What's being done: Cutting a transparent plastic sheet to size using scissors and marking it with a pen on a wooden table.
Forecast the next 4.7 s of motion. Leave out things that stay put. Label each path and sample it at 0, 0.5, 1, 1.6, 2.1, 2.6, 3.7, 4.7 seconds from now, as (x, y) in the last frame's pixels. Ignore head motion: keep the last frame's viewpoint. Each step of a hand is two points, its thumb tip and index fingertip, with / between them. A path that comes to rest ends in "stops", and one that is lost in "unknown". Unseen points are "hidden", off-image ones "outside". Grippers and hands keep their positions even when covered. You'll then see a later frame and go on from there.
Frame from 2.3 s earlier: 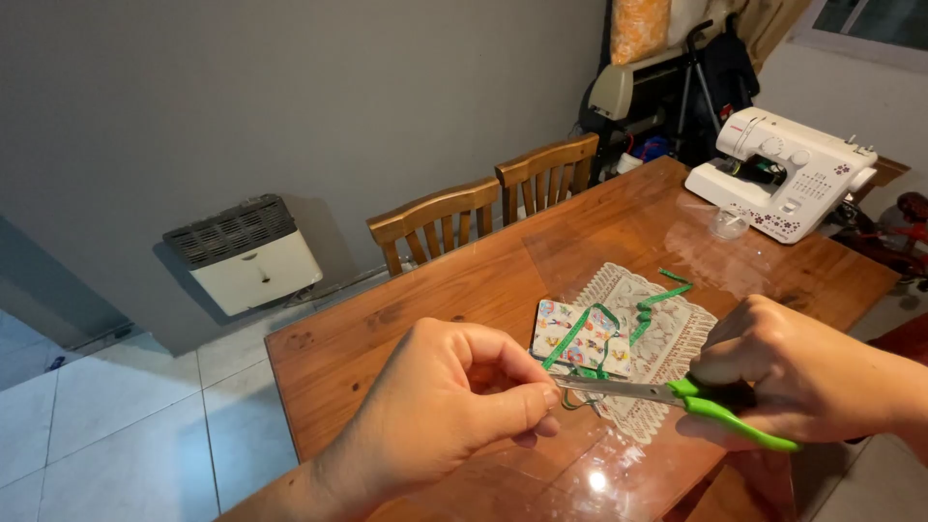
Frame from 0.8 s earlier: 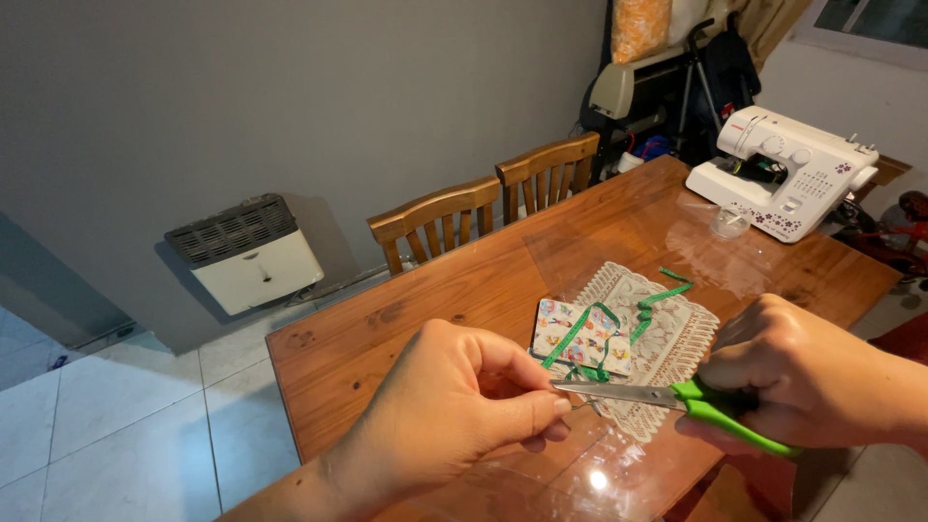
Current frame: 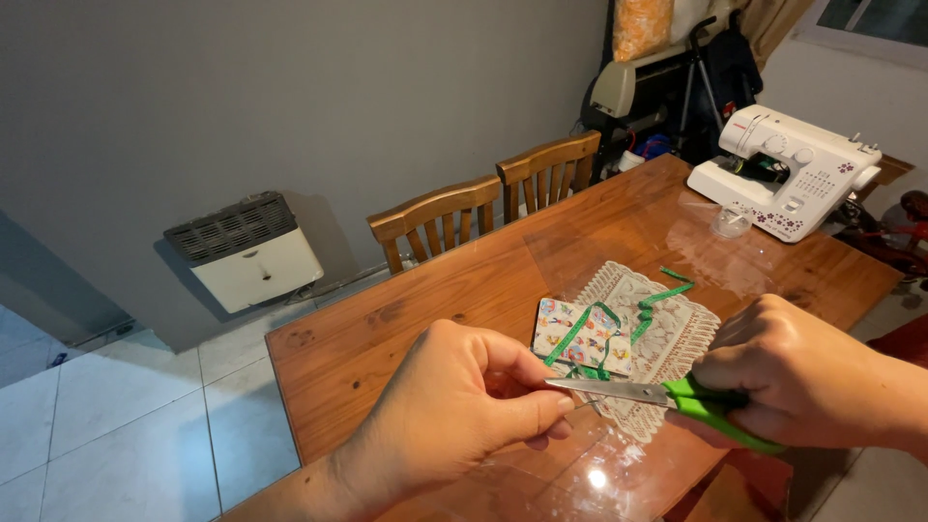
green-handled scissors: (664, 394) (656, 397) (664, 390) (666, 381) (663, 379) (656, 382) (660, 363) (903, 201)
transparent plastic sheet: (573, 457) (568, 456) (568, 455) (564, 449) (564, 448) (561, 449) (566, 435) (580, 362)
left hand: (569, 406)/(568, 412) (572, 411)/(572, 415) (561, 416)/(567, 396) (557, 376)/(574, 383) (562, 378)/(580, 388) (573, 396)/(599, 393) (561, 350)/(591, 346) (463, 248)/(467, 265)
right hand: (670, 410)/(743, 400) (665, 414)/(737, 401) (699, 385)/(741, 393) (679, 388)/(747, 387) (663, 400)/(729, 393) (660, 397)/(725, 392) (658, 381)/(733, 379) (743, 273)/(765, 286)

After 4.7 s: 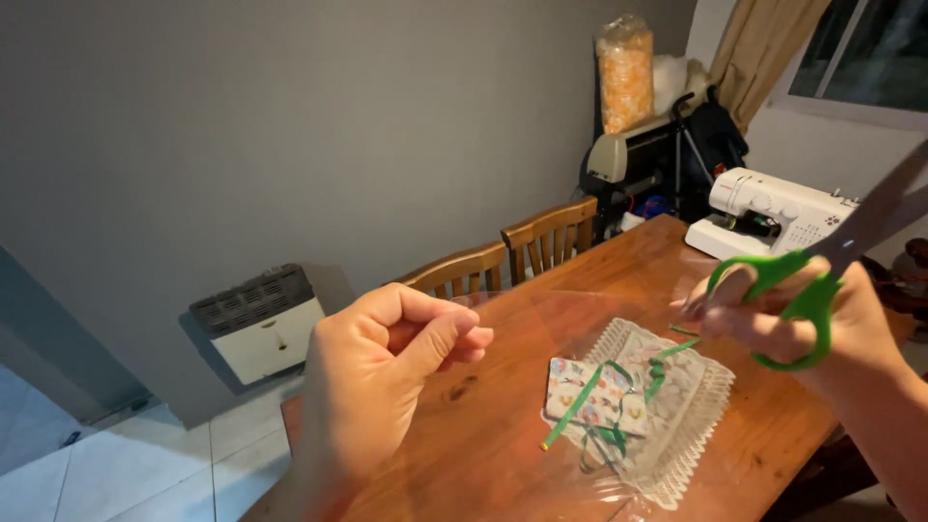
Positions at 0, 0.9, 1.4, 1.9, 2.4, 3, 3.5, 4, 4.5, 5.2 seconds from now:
green-handled scissors: (824, 258) outside outside outside (720, 414) (709, 422) (702, 416) (703, 375) (643, 407) (646, 411)
transparent plastic sheet: (568, 409) (621, 359) (629, 354) (637, 386) (590, 442) (578, 463) (565, 464) (571, 475) (558, 482) (553, 485)
left hand: (460, 311)/(465, 325) (470, 219)/(470, 228) (489, 216)/(486, 235) (543, 292)/(543, 300) (536, 363)/(541, 385) (529, 386)/(535, 408) (528, 394)/(529, 413) (547, 390)/(573, 397) (556, 418)/(596, 424) (551, 414)/(586, 416)
right hand: (706, 324)/(729, 335) (842, 253)/(833, 258) (916, 214)/(866, 228) outside (720, 463)/(734, 446) (712, 461)/(746, 445) (699, 434)/(764, 431) (715, 446)/(733, 412) (657, 466)/(721, 426) (662, 475)/(730, 426)

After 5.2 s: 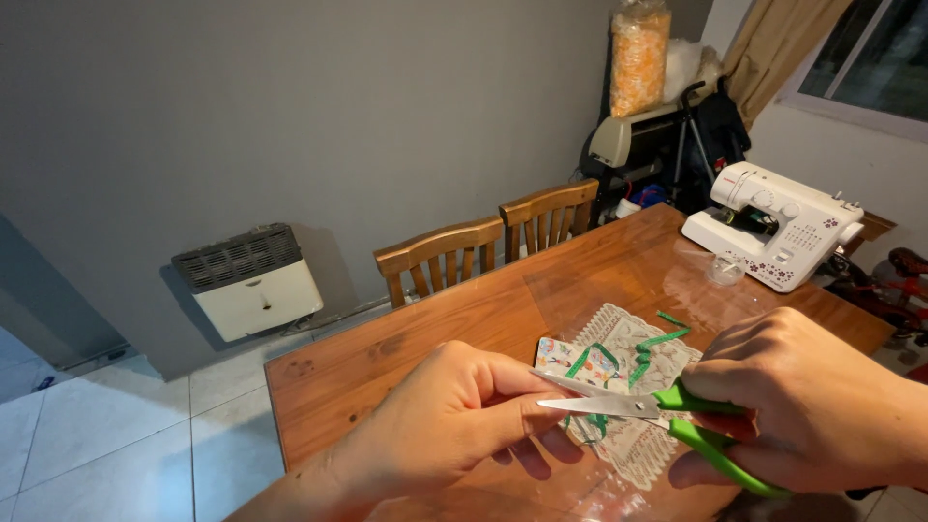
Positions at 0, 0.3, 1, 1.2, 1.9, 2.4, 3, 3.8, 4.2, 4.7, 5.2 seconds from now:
green-handled scissors: (652, 406) (652, 407) (664, 414) (661, 421) (667, 441) (662, 446) (699, 389) (865, 237) (891, 245) (704, 343) (656, 403)
transparent plastic sheet: (558, 479) (559, 480) (560, 489) (575, 496) (584, 498) (596, 503) (579, 492) (557, 391) (553, 391) (599, 441) (568, 462)
left hand: (563, 406)/(596, 409) (559, 409)/(595, 417) (575, 433)/(588, 442) (588, 452)/(598, 456) (554, 472)/(570, 494) (558, 479)/(574, 500) (536, 455)/(561, 469) (413, 319)/(419, 343) (345, 275)/(376, 309) (609, 381)/(604, 371) (570, 394)/(567, 432)
right hand: (666, 472)/(740, 427) (662, 468)/(734, 423) (675, 469)/(743, 427) (677, 485)/(747, 431) (689, 489)/(754, 433) (687, 479)/(752, 433) (706, 473)/(743, 435) (747, 287)/(752, 297) (763, 300)/(747, 295) (634, 361)/(642, 366) (658, 457)/(697, 420)

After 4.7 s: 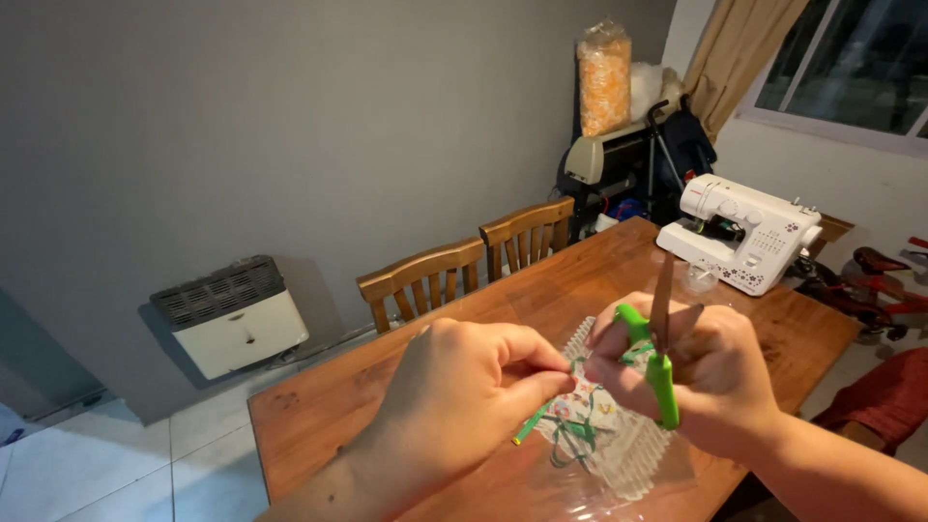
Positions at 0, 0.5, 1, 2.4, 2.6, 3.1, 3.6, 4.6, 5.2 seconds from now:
green-handled scissors: (657, 348) (623, 410) (615, 418) (634, 432) (636, 443) (638, 451) (628, 448) (795, 249) outside
transparent plastic sheet: (566, 449) (535, 471) (527, 487) (542, 498) (550, 508) (558, 507) (554, 506) (520, 355) (621, 194)
left hand: (573, 389)/(568, 381) (535, 405)/(534, 442) (553, 425)/(542, 462) (538, 472)/(508, 497) (542, 486)/(509, 512) (543, 492)/(526, 513) (556, 476)/(484, 497) (400, 337)/(396, 321) (425, 127)/(405, 150)
right hand: (594, 369)/(603, 373) (627, 462)/(664, 424) (623, 454)/(661, 425) (629, 446)/(701, 431) (633, 455)/(704, 437) (654, 453)/(713, 435) (686, 440)/(706, 425) (694, 294)/(687, 300) (850, 215)/(833, 230)

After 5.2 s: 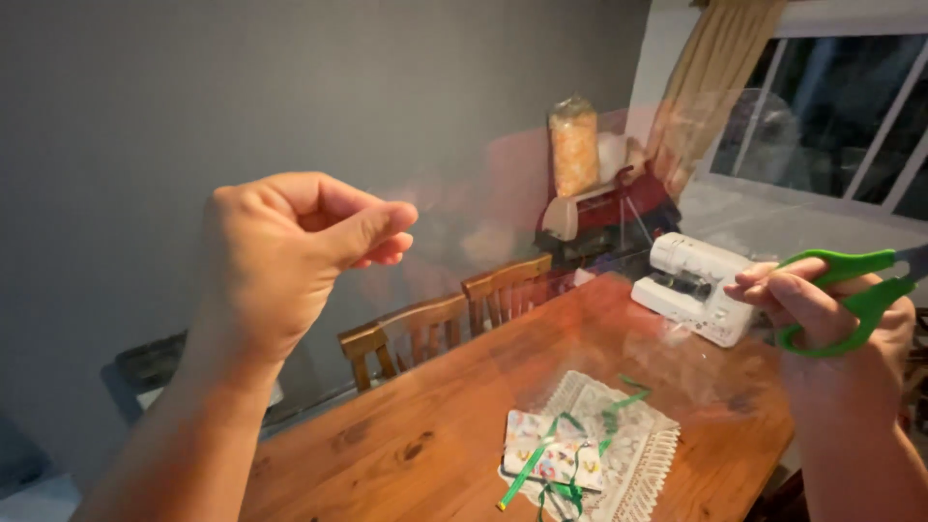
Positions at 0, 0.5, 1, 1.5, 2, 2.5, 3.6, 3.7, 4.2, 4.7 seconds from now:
green-handled scissors: (893, 270) (889, 273) (877, 269) (838, 274) (785, 315) outside outside outside outside outside
transparent plastic sheet: (580, 261) (607, 261) (617, 256) (587, 261) (571, 306) outside outside outside outside outside
left hand: (412, 208)/(394, 227) (482, 130)/(475, 175) (461, 141)/(460, 156) (438, 164)/(430, 181) (459, 327)/(456, 326) (392, 451)/(388, 457) outside outside outside (454, 518)/outside
right hand: (773, 277)/(762, 290) (811, 269)/(808, 278) (777, 284)/(768, 287) (747, 289)/(785, 317) (747, 325)/(735, 321) outside outside outside outside outside

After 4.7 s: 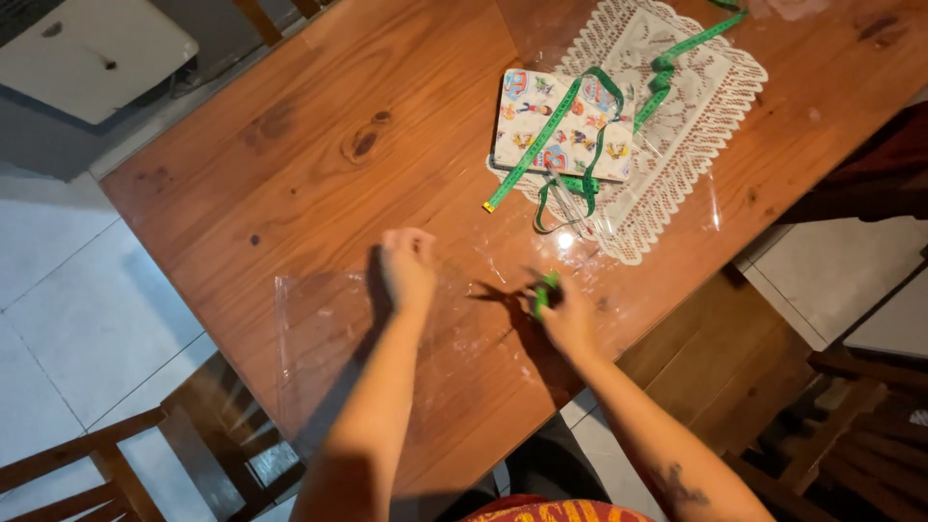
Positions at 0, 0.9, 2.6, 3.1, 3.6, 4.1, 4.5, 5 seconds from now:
green-handled scissors: (544, 287) (445, 243) (660, 374) (568, 281) (561, 283) stops
clear ballpoint pen: (566, 199) (566, 199) (566, 199) (566, 199) (566, 199) (566, 199) (551, 163) hidden
left hand: (427, 236)/(427, 242) (393, 254)/(390, 254) unknown
right hand: (532, 300)/(544, 286) (469, 260)/(469, 228) (645, 406)/(675, 380) (577, 314)/(598, 286) (578, 306)/(584, 288) (577, 208)/(593, 212) (568, 175)/(576, 167) (497, 175)/(506, 137)

